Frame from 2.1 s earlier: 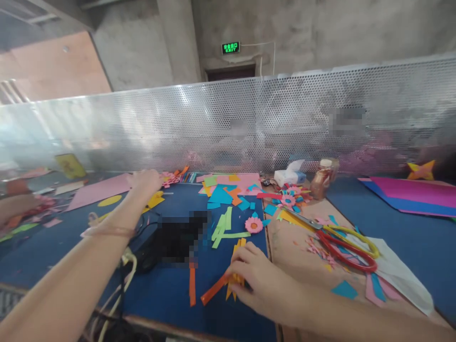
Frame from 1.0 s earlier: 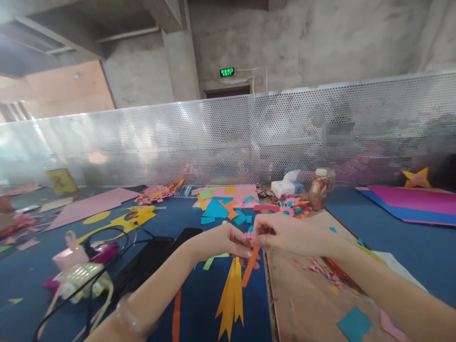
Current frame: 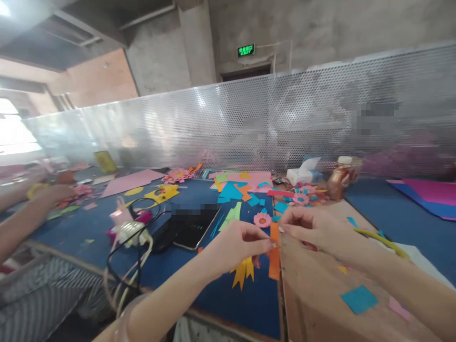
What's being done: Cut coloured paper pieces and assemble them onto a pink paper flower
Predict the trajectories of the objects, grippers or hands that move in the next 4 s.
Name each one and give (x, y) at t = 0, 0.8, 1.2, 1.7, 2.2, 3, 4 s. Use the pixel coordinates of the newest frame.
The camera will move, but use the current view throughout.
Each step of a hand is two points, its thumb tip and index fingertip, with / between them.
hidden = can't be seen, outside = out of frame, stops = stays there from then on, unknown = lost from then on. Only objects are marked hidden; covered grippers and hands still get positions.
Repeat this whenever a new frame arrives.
orange paper strip: (274, 252) (273, 263) (274, 259) (272, 250) (266, 243) (264, 245) (262, 238)
black cord: (123, 244) (163, 203) (178, 189) (171, 199) stops
right hand: (276, 227)/(281, 234) (269, 239)/(279, 247) (272, 238)/(282, 244) (274, 227)/(283, 236) (271, 223)/(272, 229) (279, 237)/(269, 234) (270, 233)/(286, 240)

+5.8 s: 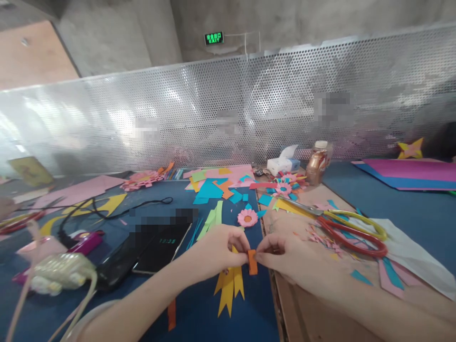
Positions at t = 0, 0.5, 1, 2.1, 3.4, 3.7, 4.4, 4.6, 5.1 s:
left hand: (246, 259)/(249, 259) (245, 258)/(246, 260) (245, 257)/(244, 260) (245, 260)/(253, 256) (252, 271)/(250, 261) stops
right hand: (256, 254)/(257, 261) (255, 258)/(255, 265) (258, 261)/(258, 268) (260, 262)/(257, 266) (261, 263)/(256, 267) (261, 267)/(258, 269) stops

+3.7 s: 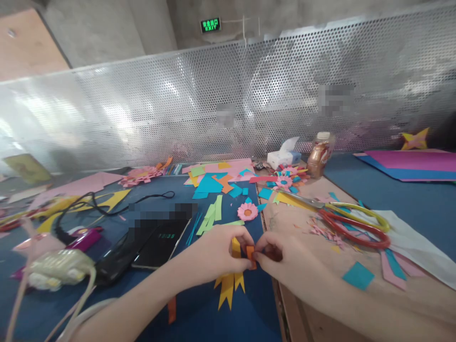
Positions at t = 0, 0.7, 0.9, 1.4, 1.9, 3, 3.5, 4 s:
left hand: (254, 267)/(251, 254) (254, 265)/(251, 255) (253, 264)/(252, 255) (254, 265)/(252, 255) (256, 263)/(251, 255) (255, 256)/(252, 251) (260, 250)/(255, 247) (259, 253)/(257, 256)
right hand: (262, 260)/(258, 262) (262, 260)/(259, 262) (262, 260)/(258, 262) (260, 260)/(257, 262) (262, 259)/(257, 261) (259, 250)/(256, 256) (276, 254)/(260, 241) (263, 262)/(256, 262)

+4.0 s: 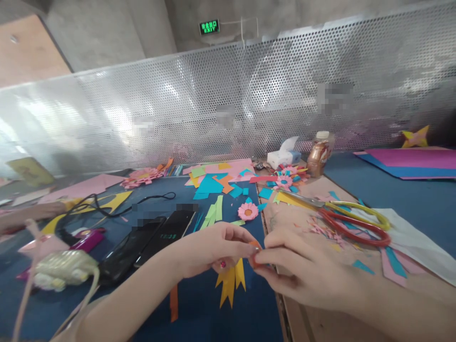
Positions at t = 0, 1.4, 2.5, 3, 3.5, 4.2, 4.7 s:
orange paper strip: (254, 251) (257, 252) (259, 260) (259, 260) (262, 265) (261, 264) (261, 274)
left hand: (260, 252)/(258, 255) (258, 251)/(260, 247) (258, 261)/(261, 256) (258, 269)/(262, 261) (257, 274)/(265, 266) (259, 272)/(264, 267) (257, 271)/(263, 263)
right hand: (263, 261)/(257, 260) (265, 260)/(260, 262) (265, 267)/(258, 267) (259, 277)/(245, 269) (258, 285)/(243, 282) (257, 286)/(243, 282) (260, 283)/(247, 269)

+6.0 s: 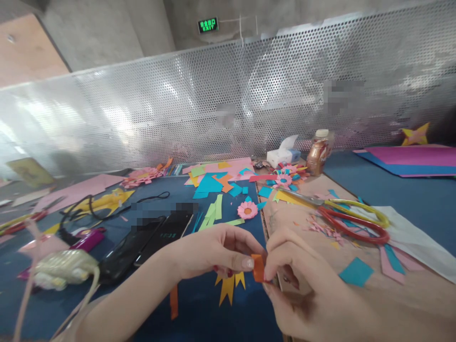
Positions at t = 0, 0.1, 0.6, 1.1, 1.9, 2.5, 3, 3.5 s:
orange paper strip: (258, 267) (258, 267) (258, 268) (259, 269) (258, 267) (260, 246) (259, 236) (263, 235)
left hand: (257, 268)/(262, 262) (257, 268)/(262, 262) (256, 268)/(262, 262) (257, 267)/(262, 261) (257, 269)/(261, 262) (258, 253)/(253, 242) (262, 250)/(254, 236) (261, 240)/(254, 237)
right hand: (275, 278)/(269, 280) (274, 278)/(268, 278) (274, 280)/(269, 281) (273, 279)/(267, 278) (271, 279)/(266, 281) (277, 262)/(271, 245) (270, 248)/(264, 235) (269, 243)/(263, 234)

